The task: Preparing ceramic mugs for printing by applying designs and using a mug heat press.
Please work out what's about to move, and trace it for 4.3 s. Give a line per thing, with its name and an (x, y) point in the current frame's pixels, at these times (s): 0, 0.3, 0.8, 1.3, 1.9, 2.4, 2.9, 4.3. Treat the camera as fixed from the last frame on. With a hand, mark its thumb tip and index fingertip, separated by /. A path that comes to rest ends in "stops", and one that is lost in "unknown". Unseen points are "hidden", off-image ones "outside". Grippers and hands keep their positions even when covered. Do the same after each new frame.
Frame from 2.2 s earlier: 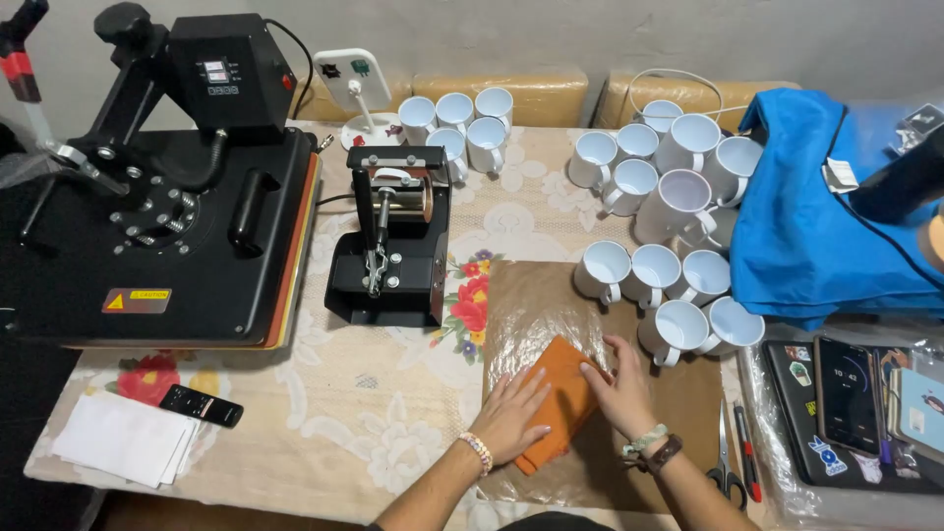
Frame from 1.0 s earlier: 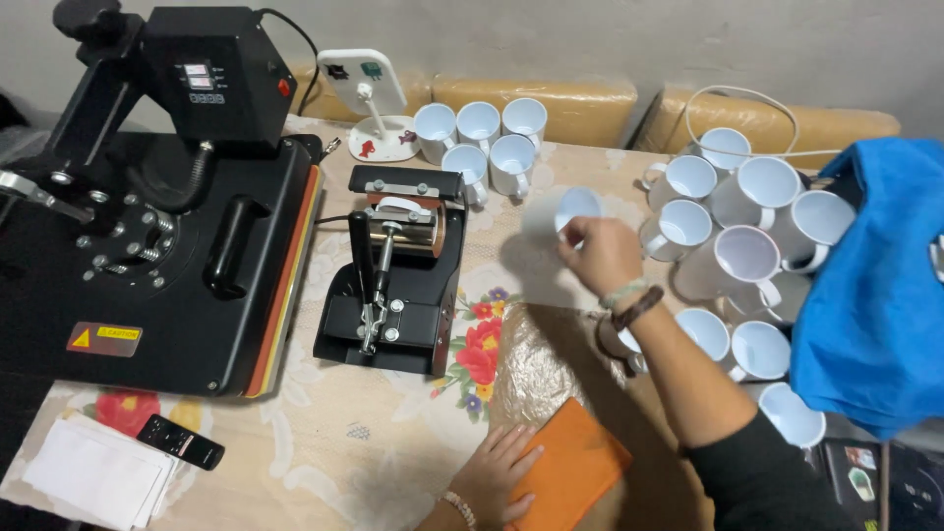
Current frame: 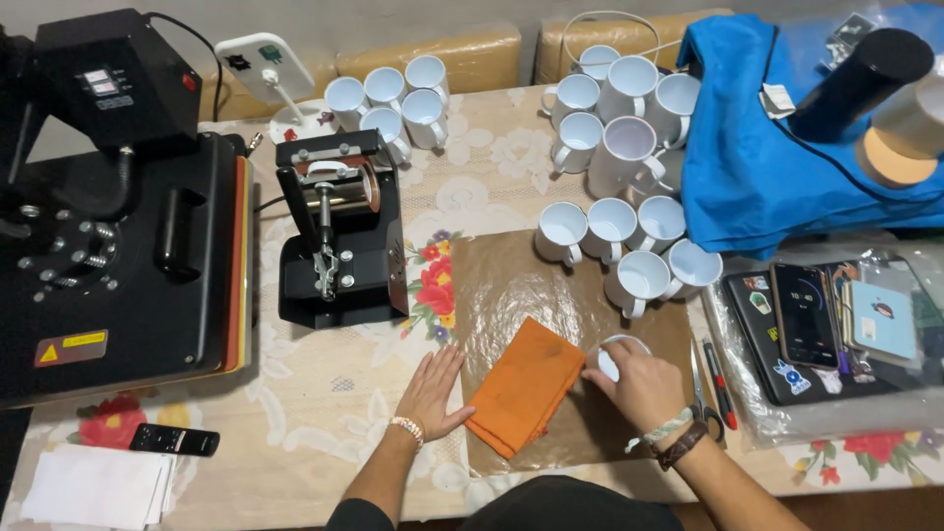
white mug: (561, 232) (561, 232) (551, 226) (480, 91) (470, 83) stops
white mug: (609, 229) (609, 229) (609, 229) (609, 229) (609, 229) (609, 229) (609, 229) (471, 120)
left hand: (476, 407)/(464, 352) (474, 403)/(462, 352) (471, 400)/(460, 352) (469, 403)/(462, 355) (452, 377)/(462, 360) (471, 402)/(463, 359) (469, 394)/(463, 355) (468, 392)/(462, 357)
right hand: (583, 374)/(607, 355) (569, 267)/(587, 256) (563, 247)/(553, 254) (494, 111)/(486, 120) (486, 105)/(476, 108) (462, 197)/(459, 199) (624, 264)/(634, 258) (484, 139)/(495, 149)

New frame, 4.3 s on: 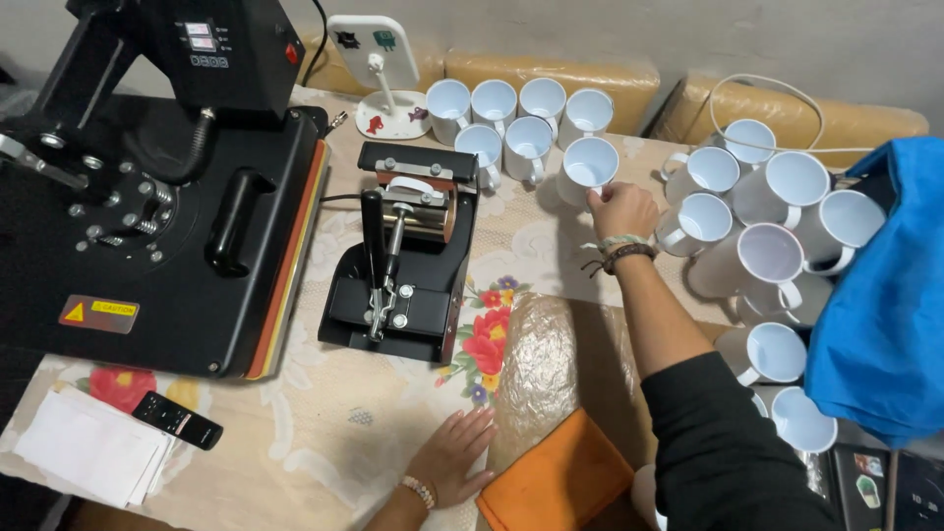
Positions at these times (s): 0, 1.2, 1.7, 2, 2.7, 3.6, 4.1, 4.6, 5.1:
white mug: (764, 355) (764, 355) (764, 355) (764, 355) (754, 347) (632, 186) (629, 155) stops
right hand: (593, 193)/(601, 207) (542, 344)/(534, 324) outside (683, 393)/(680, 397) (762, 353)/(767, 353) (633, 196)/(636, 205) (632, 168)/(629, 172) (618, 163)/(621, 170) (562, 335)/(556, 326)

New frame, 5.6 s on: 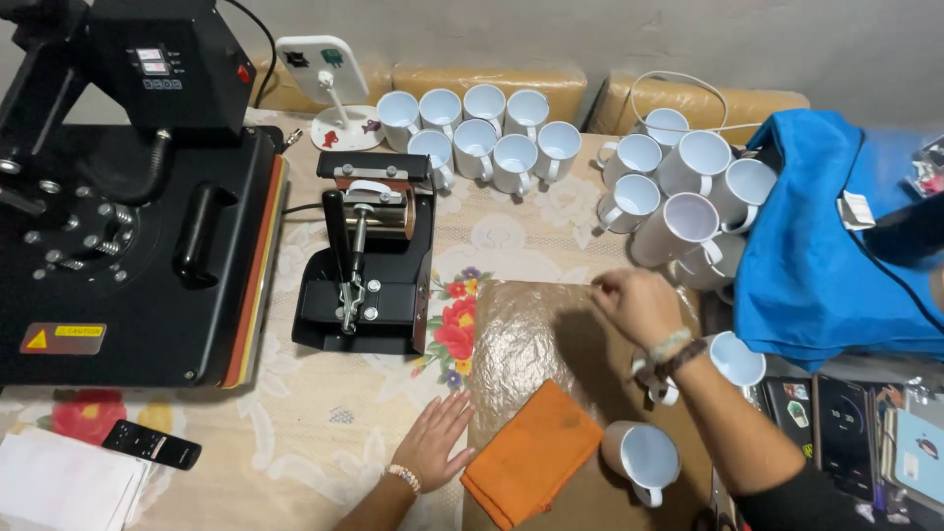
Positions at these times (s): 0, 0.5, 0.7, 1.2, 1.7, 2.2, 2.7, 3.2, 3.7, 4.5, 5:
white mug: (658, 378) (658, 378) (658, 378) (658, 378) (658, 378) (658, 378) (658, 378) (658, 378) (672, 354) (702, 298) (705, 306)
white mug: (631, 159) (626, 156) (626, 160) (636, 129) (616, 257) stops
left hand: (477, 449)/(475, 404) (473, 457)/(472, 415) (474, 456)/(474, 413) (476, 462)/(476, 415) (475, 457)/(476, 414) (475, 453)/(477, 412) (474, 453)/(474, 410) (499, 474)/(487, 446) (465, 466)/(453, 425) stops
right hand: (587, 290)/(592, 292) (621, 159)/(631, 158) (618, 159)/(632, 159) (630, 159)/(643, 159) (630, 277)/(629, 286) (614, 283)/(623, 267) (536, 477)/(535, 441) (582, 420)/(586, 412) (651, 358)/(659, 368) (670, 301)/(690, 308) (733, 387)/(729, 371)

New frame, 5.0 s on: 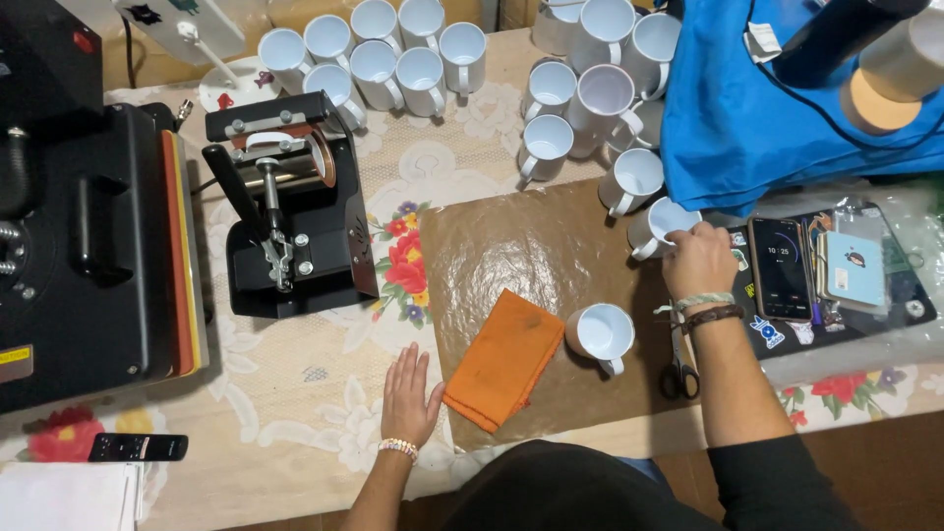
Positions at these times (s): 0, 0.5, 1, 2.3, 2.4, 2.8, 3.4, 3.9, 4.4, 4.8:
white mug wrapped in paper: (600, 333) (600, 333) (600, 333) (600, 333) (600, 333) (600, 333) (599, 330) (530, 346) (466, 438) (423, 444)
white mug: (662, 227) (660, 225) (586, 231) (582, 186) stops
left hand: (442, 384)/(426, 352) (442, 383)/(425, 351) (443, 383)/(427, 352) (442, 383)/(427, 353) (442, 382)/(427, 352) (443, 383)/(426, 352) (444, 383)/(426, 354) (537, 403)/(484, 318) (508, 516)/(390, 428) (432, 454)/(422, 370)
right hand: (674, 253)/(669, 239) (661, 241)/(667, 239) (599, 245)/(604, 242) (580, 282)/(571, 266) (574, 294)/(580, 280) (642, 272)/(642, 286) (613, 362)/(607, 366) (582, 338)/(570, 354) (539, 458)/(536, 452) outside/(470, 518)

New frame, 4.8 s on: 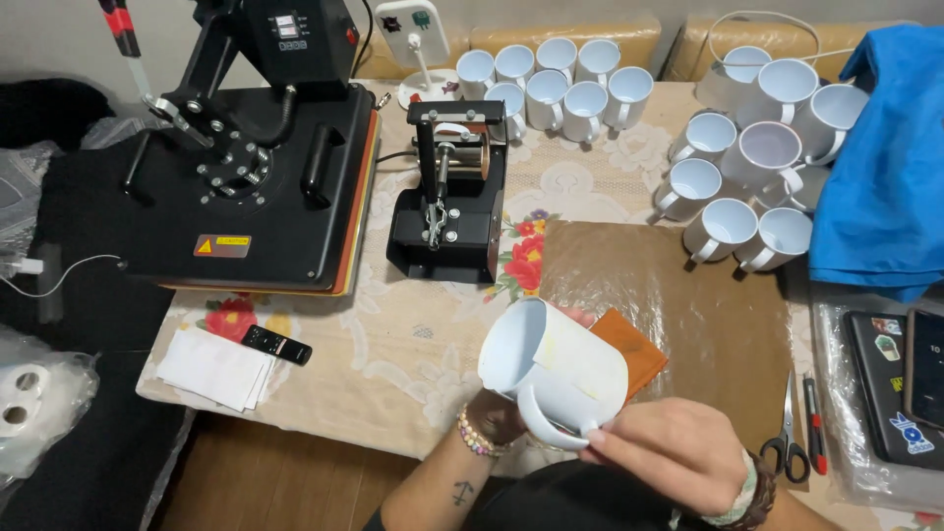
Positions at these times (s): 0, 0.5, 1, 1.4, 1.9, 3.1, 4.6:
white mug wrapped in paper: (553, 369) (555, 384) (555, 369) (549, 352) (585, 383) (597, 427) (592, 413)
left hand: (549, 389)/(551, 323) (522, 379)/(563, 327) (550, 408)/(567, 342) (594, 408)/(587, 352) (624, 446)/(563, 325) (593, 444)/(575, 373) (556, 404)/(556, 358)
right hand: (610, 457)/(592, 429) (584, 468)/(616, 377) (578, 441)/(589, 428) (614, 397)/(621, 362) (672, 408)/(656, 390) (690, 412)/(663, 379) (706, 418)/(660, 398)

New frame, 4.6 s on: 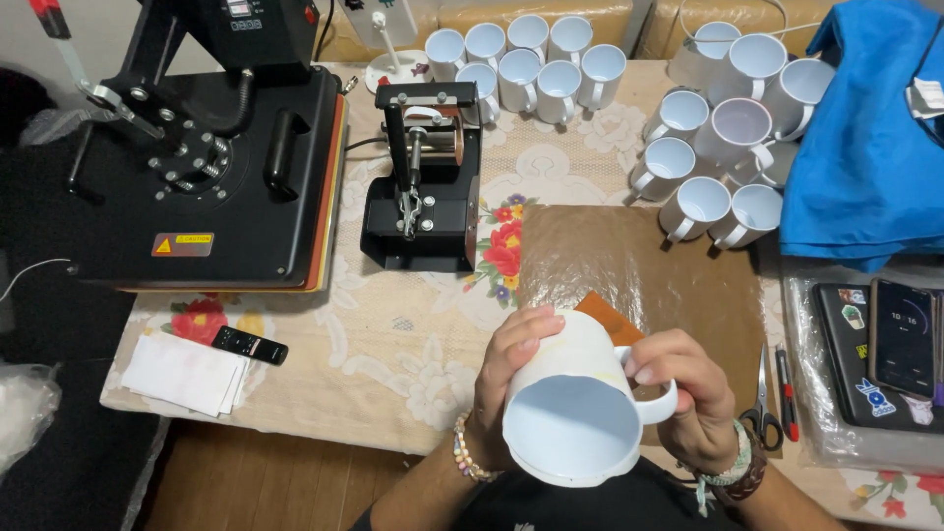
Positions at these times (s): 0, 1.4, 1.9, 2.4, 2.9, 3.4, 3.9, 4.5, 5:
white mug wrapped in paper: (572, 401) (516, 333) (502, 328) (506, 329) (502, 331) (509, 326) (509, 324) (545, 334) (560, 344)
folded orange cloth: (611, 317) (598, 330) (582, 298) (618, 312) (601, 317) (586, 326) (564, 330) (623, 350) (661, 364)
left hand: (537, 393)/(535, 347) (545, 355)/(484, 308) (534, 347)/(470, 302) (535, 348)/(473, 298) (532, 349)/(470, 298) (525, 340)/(493, 296) (519, 352)/(525, 288) (545, 343)/(579, 316) (564, 351)/(596, 337)
right hand: (685, 399)/(640, 381) (588, 367)/(582, 327) (596, 330)/(602, 290) (617, 326)/(645, 286) (607, 310)/(612, 302) (611, 346)/(599, 309) (590, 343)/(568, 319) (569, 363)/(561, 358) (570, 350)/(556, 340)

